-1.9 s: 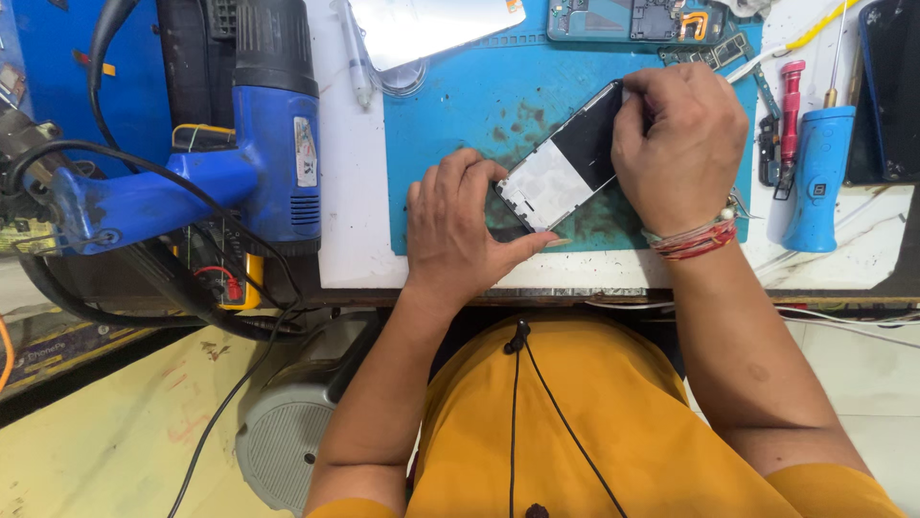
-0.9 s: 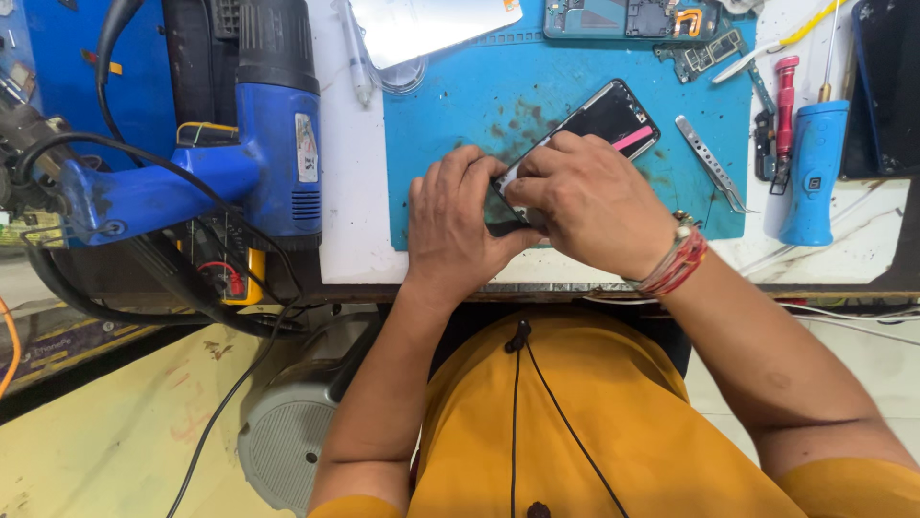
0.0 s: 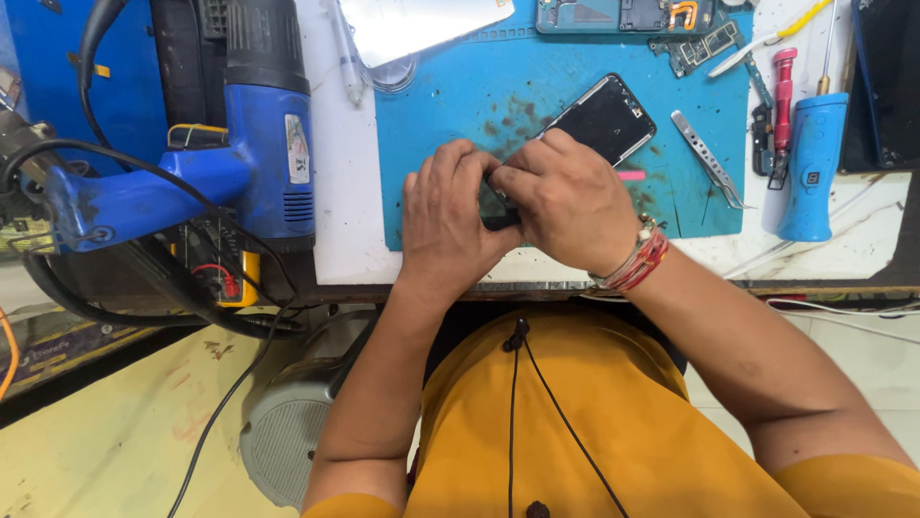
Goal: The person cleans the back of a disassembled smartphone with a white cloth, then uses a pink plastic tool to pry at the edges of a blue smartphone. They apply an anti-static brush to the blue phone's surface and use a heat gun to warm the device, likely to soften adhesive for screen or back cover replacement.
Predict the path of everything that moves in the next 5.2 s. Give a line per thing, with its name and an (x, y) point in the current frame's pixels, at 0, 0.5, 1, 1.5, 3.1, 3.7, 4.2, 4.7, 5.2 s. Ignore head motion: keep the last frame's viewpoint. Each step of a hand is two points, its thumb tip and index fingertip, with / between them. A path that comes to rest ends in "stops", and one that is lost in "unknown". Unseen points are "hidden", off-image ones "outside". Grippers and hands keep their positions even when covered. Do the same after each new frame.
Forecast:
black and silver phone frame: (589, 131) (576, 143) (582, 149) (582, 149) (535, 216) (528, 241) (531, 227) (546, 207) (545, 157)
pink cutter tool: (627, 176) (615, 130) (570, 227) hidden (755, 158) stops
stained white cloth: outside outside outside outside outside (525, 203) (650, 122) (557, 168) (528, 194)
left hand: (539, 227)/(493, 169) (544, 243)/(494, 167) (539, 233)/(528, 203) (543, 227)/(501, 195) (437, 152)/(555, 106) (488, 182)/(554, 166) (483, 170)/(569, 150) (474, 116)/(592, 94) (473, 103)/(586, 79)
right hand: (516, 197)/(495, 177) (558, 232)/(534, 229) (545, 233)/(550, 215) (670, 170)/(669, 162) outside (561, 191)/(543, 173) (645, 134)/(650, 122) (580, 196)/(568, 164) (554, 208)/(533, 195)

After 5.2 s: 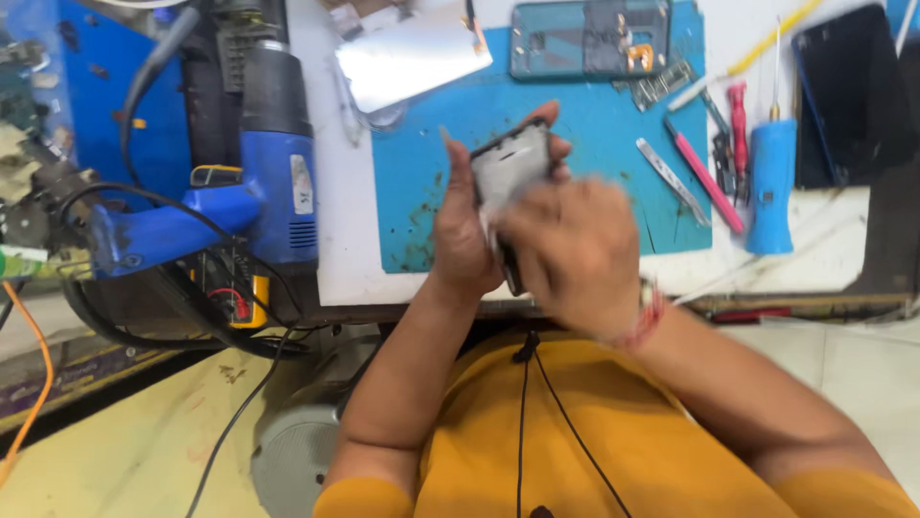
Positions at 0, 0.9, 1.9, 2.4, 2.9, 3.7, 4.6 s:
black and silver phone frame: (515, 187) (451, 191) (495, 209) (500, 211) (464, 195) (465, 204) (451, 193)
stained white cloth: (492, 219) (517, 249) (492, 151) (491, 145) (593, 228) (529, 221) (555, 204)
left hand: (443, 144)/(545, 119) (342, 153)/(438, 97) (404, 170)/(491, 133) (411, 166)/(495, 127) (361, 160)/(449, 108) (365, 171)/(438, 120) (341, 173)/(400, 109)
right hand: (521, 231)/(499, 220) (549, 252)/(529, 244) (532, 173)/(521, 160) (522, 157)/(515, 145) (595, 236)/(593, 234) (543, 230)/(554, 228) (567, 216)/(575, 212)

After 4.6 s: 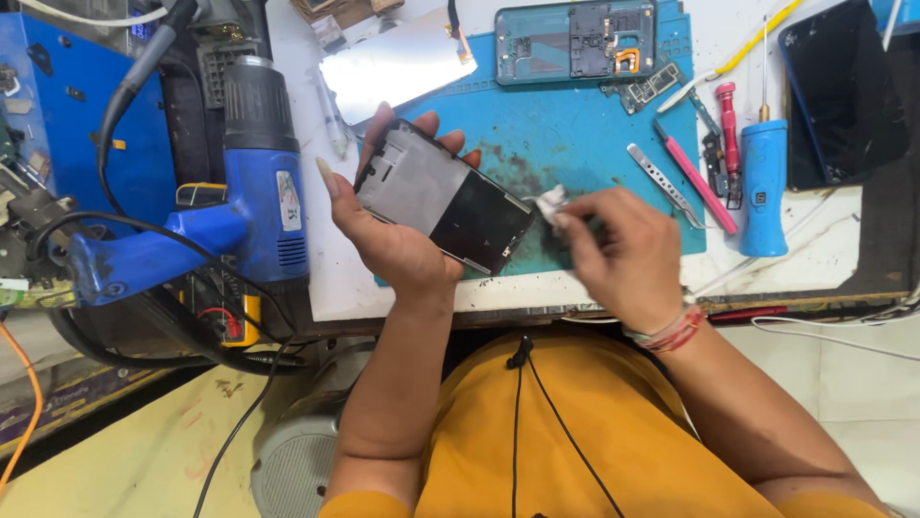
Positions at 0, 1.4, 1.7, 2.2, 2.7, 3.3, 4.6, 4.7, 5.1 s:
black and silver phone frame: (444, 197) (456, 209) (460, 209) (445, 210) (481, 240) (694, 161) (559, 205) (559, 205) (550, 213)
pink cutter tool: (696, 178) (696, 178) (696, 178) (696, 178) (696, 178) hidden (683, 142) (719, 142) (670, 174)
stained white cloth: (552, 204) (551, 247) (487, 316) (571, 226) (625, 120) stops
left hand: (329, 181)/(389, 112) (345, 184)/(399, 114) (347, 188)/(393, 122) (325, 200)/(372, 124) (370, 297)/(398, 194) (349, 280)/(338, 235) (426, 250)/(401, 212) (426, 248)/(397, 211) (507, 259)/(461, 205)
right hand: (564, 217)/(573, 212) (563, 271)/(560, 254) (502, 355)/(488, 342) (604, 247)/(591, 230) (549, 229)/(518, 236) (725, 106)/(713, 111) (682, 154)/(689, 143) (723, 143)/(722, 122) (579, 194)/(558, 176)

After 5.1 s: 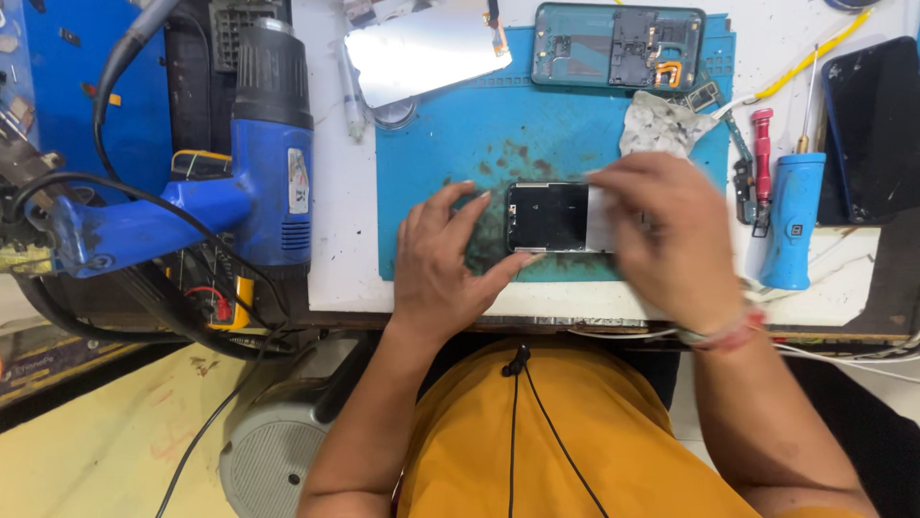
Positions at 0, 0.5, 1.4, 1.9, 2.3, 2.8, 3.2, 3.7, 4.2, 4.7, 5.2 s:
pink cutter tool: (712, 191) (647, 227) (646, 213) (641, 204) (639, 186) (645, 207) (644, 215) (641, 224) (643, 211) (644, 217) (644, 236)
left hand: (528, 260)/(484, 199) (530, 262)/(500, 199) (526, 262)/(499, 200) (528, 261)/(501, 199) (528, 259)/(499, 197) (528, 260)/(491, 188) (480, 216)/(468, 243) (532, 263)/(497, 194) stops
right hand: (617, 202)/(599, 181) (525, 194)/(525, 183) (519, 189)/(521, 181) (524, 191)/(515, 180) (528, 201)/(509, 186) (540, 193)/(533, 187) (538, 205)/(535, 197) (528, 194)/(521, 183) (530, 209)/(519, 205) (537, 223)/(523, 216) (533, 239)/(523, 231)

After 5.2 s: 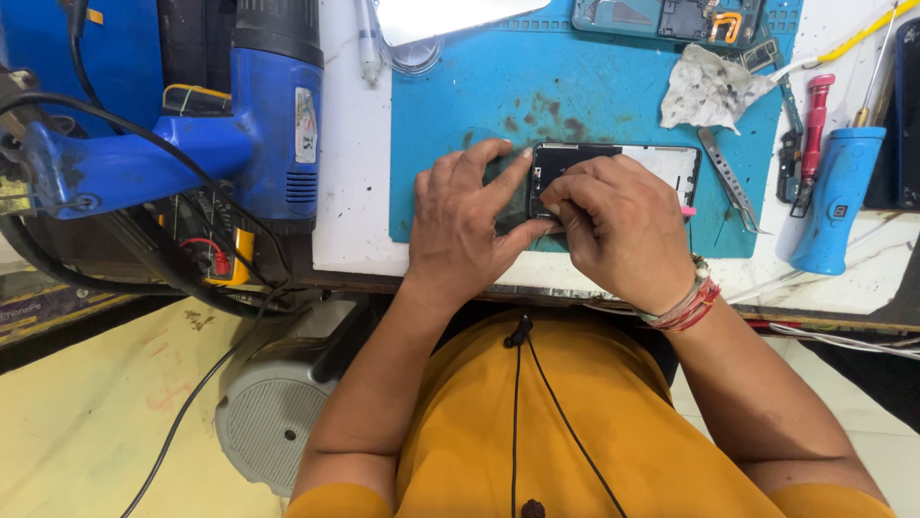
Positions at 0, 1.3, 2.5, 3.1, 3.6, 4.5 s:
pink cutter tool: (687, 211) (707, 208) (687, 184) (658, 133) (684, 176) (675, 170)
left hand: (549, 231)/(527, 154) (551, 228)/(534, 164) (550, 229)/(532, 149) (557, 233)/(537, 139) stops
right hand: (560, 209)/(551, 199) (577, 209)/(575, 192) (565, 220)/(538, 203) (566, 223)/(540, 208) (564, 201)/(548, 188) (565, 223)/(543, 210)

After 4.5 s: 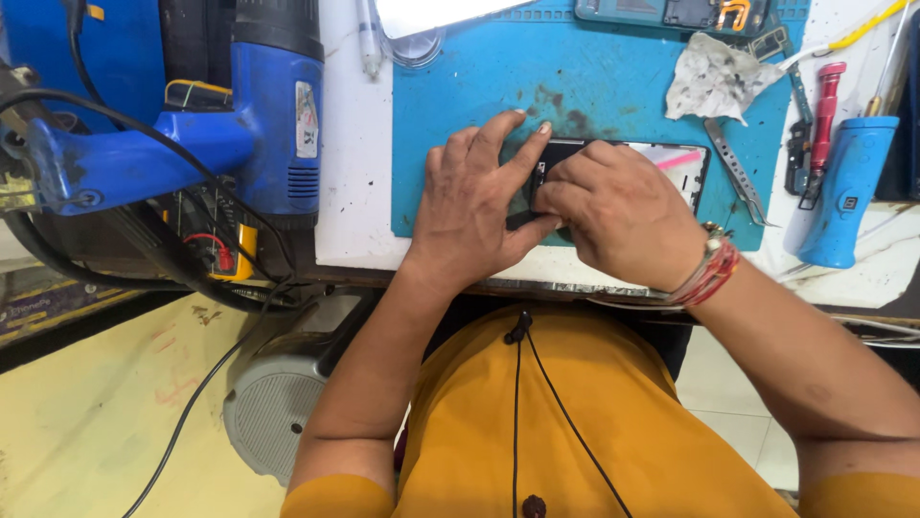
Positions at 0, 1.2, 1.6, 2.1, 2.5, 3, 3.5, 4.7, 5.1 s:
black and silver phone frame: (618, 178) (608, 184) (619, 179) (615, 174) (617, 165) (619, 160) (637, 171) (510, 38) (510, 38)
pink cutter tool: (678, 161) (743, 187) (709, 197) (697, 187) (690, 164) (714, 189) (889, 122) outside outside
blue smartphone: (913, 112) (913, 112) (913, 112) (913, 112) (913, 112) (913, 112) (913, 112) (869, 147) (622, 194)
left hand: (555, 227)/(543, 133) (538, 234)/(526, 215) (585, 242)/(576, 207) (582, 241)/(577, 210) (578, 238)/(574, 211) (579, 239)/(578, 211) (603, 222)/(591, 123) (601, 273)/(643, 185) (576, 233)/(622, 190)
right hand: (568, 217)/(545, 204) (593, 162)/(597, 156) (567, 151)/(564, 136) (551, 153)/(548, 143) (556, 173)/(536, 161) (574, 159)/(561, 143) (855, 127)/(851, 116) (849, 142)/(873, 115) (711, 214)/(732, 165)

